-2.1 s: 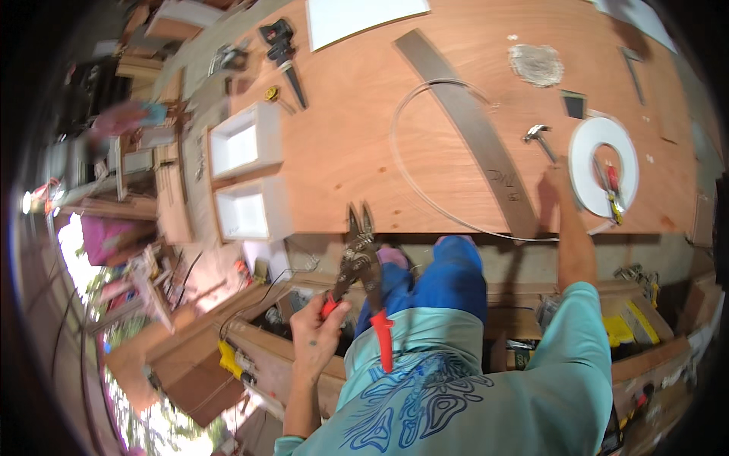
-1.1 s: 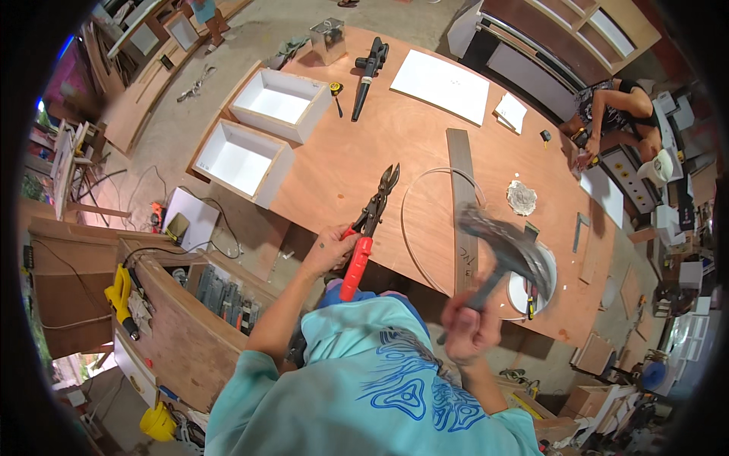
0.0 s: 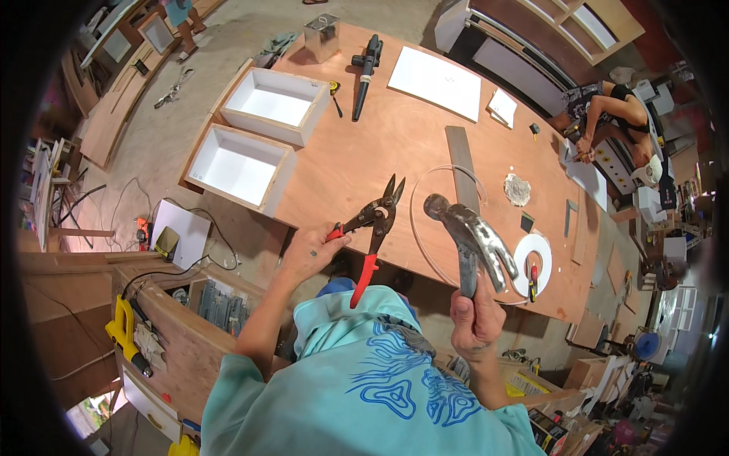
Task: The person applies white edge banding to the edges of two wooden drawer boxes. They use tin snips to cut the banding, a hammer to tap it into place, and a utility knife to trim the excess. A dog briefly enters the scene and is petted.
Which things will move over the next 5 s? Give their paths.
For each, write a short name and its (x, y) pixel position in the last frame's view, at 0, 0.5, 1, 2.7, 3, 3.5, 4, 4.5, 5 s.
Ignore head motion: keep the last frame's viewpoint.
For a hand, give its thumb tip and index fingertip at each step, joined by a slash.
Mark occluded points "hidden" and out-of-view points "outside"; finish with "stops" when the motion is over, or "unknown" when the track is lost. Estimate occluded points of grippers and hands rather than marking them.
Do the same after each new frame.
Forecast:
red-handled tin snips: (376, 219) (380, 218) (369, 193) (378, 216) (394, 224) (376, 219) (365, 220) (353, 220) (359, 228)
claw hammer with grey handle: (468, 260) (436, 250) (441, 233) (464, 255) (459, 269) (466, 277) (414, 259) (437, 282) (405, 262)
left hand: (346, 239)/(337, 241) (343, 240)/(329, 239) (377, 245)/(363, 258) (385, 272)/(367, 287) (397, 290)/(368, 301) (386, 284)/(365, 292) (379, 282)/(361, 291) (369, 275)/(360, 283) (369, 277)/(361, 283)
right hand: (459, 297)/(471, 266) (435, 274)/(445, 250) (446, 271)/(451, 247) (459, 298)/(474, 265) (448, 307)/(466, 273) (446, 306)/(456, 276) (423, 299)/(430, 275) (433, 312)/(441, 284) (412, 295)/(421, 268)

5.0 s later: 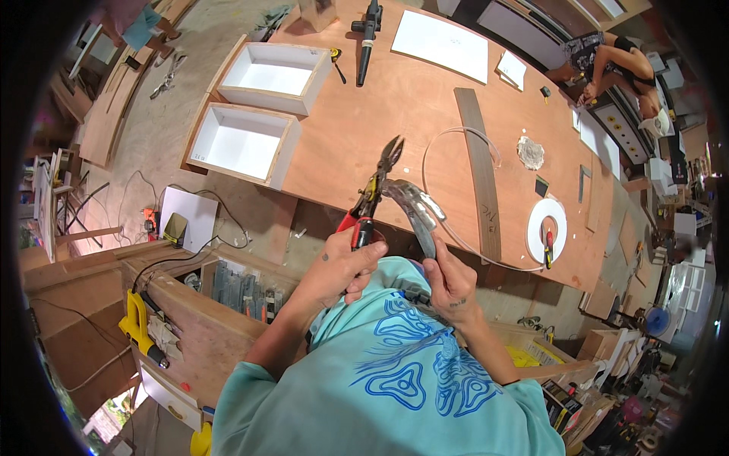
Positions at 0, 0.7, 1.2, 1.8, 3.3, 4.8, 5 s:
red-handled tin snips: (371, 194) (336, 160) (365, 171) (383, 173) (445, 144) (405, 221) (425, 206)
claw hammer with grey handle: (423, 228) (454, 228) (440, 242) (453, 228) (489, 261) (495, 203) (495, 203)
left hand: (385, 246)/(376, 253) (333, 201)/(329, 226) (365, 240)/(343, 250) (371, 246)/(355, 253) (471, 215)/(462, 208) (415, 248)/(410, 262) (428, 237)/(420, 247)
right hand: (431, 264)/(439, 234) (455, 265)/(461, 230) (435, 267)/(437, 241) (454, 259)/(461, 230) (502, 270)/(480, 267) (546, 205)/(545, 197) (629, 272)/(624, 270)

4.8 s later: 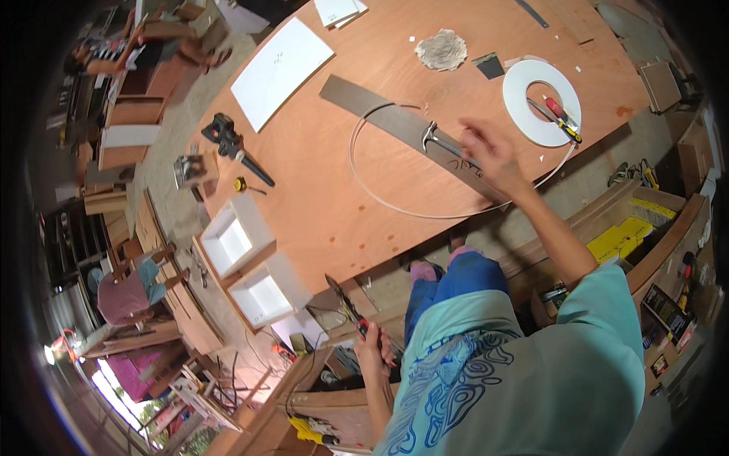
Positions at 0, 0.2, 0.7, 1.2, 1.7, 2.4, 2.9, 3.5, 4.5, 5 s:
red-handled tin snips: (351, 311) (351, 291) (310, 290) (241, 347) (231, 355) (247, 315) (253, 321) (324, 320) (502, 295) (506, 286)
white edge banding strip: (393, 207) (393, 207) (393, 207) (393, 207) (393, 207) (393, 207) (393, 207) (393, 207) (415, 214) (419, 240)
left hand: (373, 324)/(381, 333) (372, 313)/(375, 322) (328, 329)/(329, 336) (263, 378)/(274, 377) (260, 376)/(274, 372) (271, 350)/(287, 355) (282, 351)/(288, 347) (357, 364)/(348, 340) (391, 233)/(394, 207) (350, 262)/(348, 260)
right hand: (475, 143)/(468, 130) (627, 283)/(610, 281) outside/(435, 448) (291, 377)/(290, 352) (266, 374)/(259, 353) (279, 333)/(289, 329) (285, 338)/(285, 307) (336, 366)/(325, 318) (497, 322)/(494, 318) (493, 316)/(492, 306)

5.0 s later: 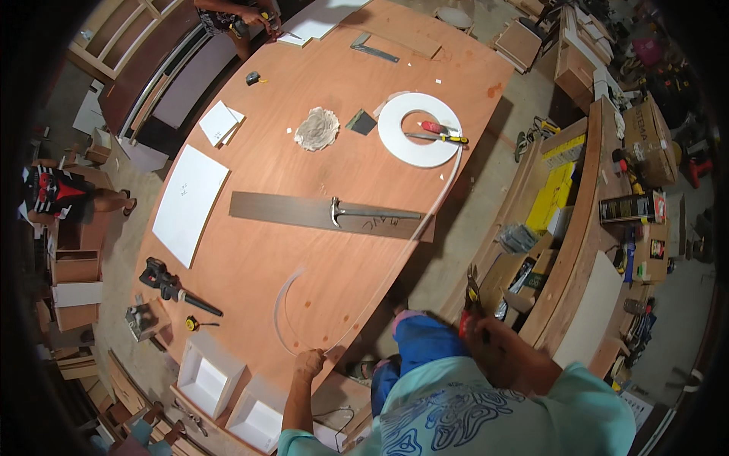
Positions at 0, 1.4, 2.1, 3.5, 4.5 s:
red-handled tin snips: (472, 299) (311, 372) (291, 400) (287, 404) (286, 409)
white edge banding strip: (370, 308) (322, 424) (300, 429) stops
left hand: (323, 357)/(320, 356) outside (284, 444)/(286, 445) stops
right hand: (477, 330)/(471, 323) (339, 384)/(334, 379) (312, 413)/(309, 408) (305, 417)/(304, 414) (305, 420)/(303, 418)

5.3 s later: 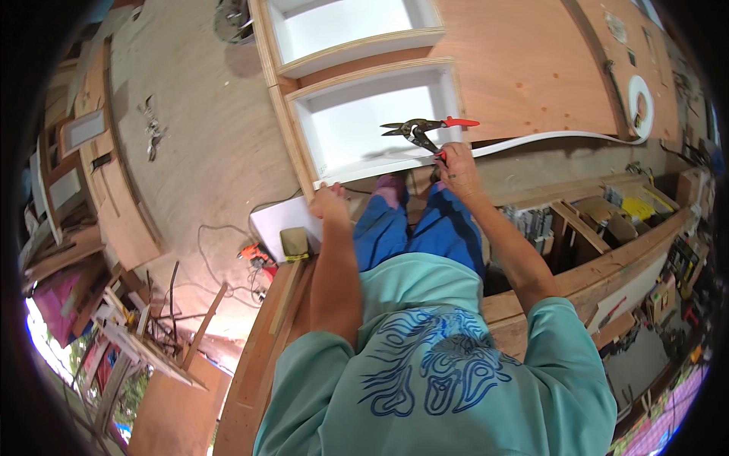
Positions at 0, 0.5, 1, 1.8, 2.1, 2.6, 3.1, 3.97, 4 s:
red-handled tin snips: (418, 130) (511, 87) (493, 89) stops
white edge banding strip: (421, 162) (473, 154) (453, 151) (375, 181) (404, 169) (461, 151) (475, 150) stops
left hand: (320, 192)/(325, 183) (314, 187)/(320, 187) (320, 189)/(324, 192) (352, 187)/(346, 182) (352, 184)/(351, 172) (345, 184)/(343, 171) (344, 184)/(339, 172) stops
right hand: (440, 160)/(445, 152) (509, 106)/(516, 108) (402, 168)/(389, 153) (373, 177)/(359, 165) (368, 179)/(355, 168) (420, 172)/(407, 154) (478, 158)/(480, 136) (468, 154)/(466, 149) (468, 154)/(466, 149)

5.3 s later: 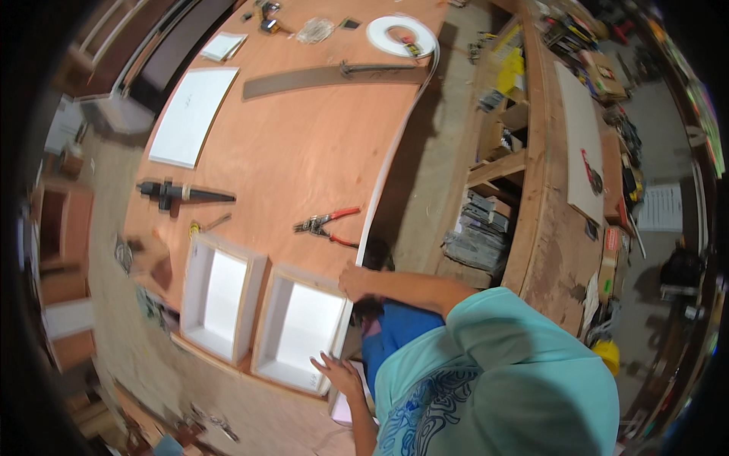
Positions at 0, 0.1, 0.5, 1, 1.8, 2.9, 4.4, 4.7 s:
white edge banding strip: (364, 237) (370, 222) (436, 169) (492, 201) (653, 174) stops
eyeglasses: hidden hidden hidden (687, 266) (687, 266) (689, 258) (705, 221) (673, 218)
black cap: hidden hidden (686, 266) (686, 266) (686, 266) (685, 266) (647, 250) (647, 250)
left hand: (341, 363)/(319, 355) (339, 361)/(316, 354) (317, 336)/(306, 326) (320, 338)/(329, 335) unknown
right hand: (353, 296)/(349, 290) (347, 296)/(344, 289) (370, 290)/(370, 273) (415, 328)/(418, 326) (661, 265)/(661, 272) (668, 267)/(668, 269) (691, 244)/(692, 240) (623, 227)/(624, 219)

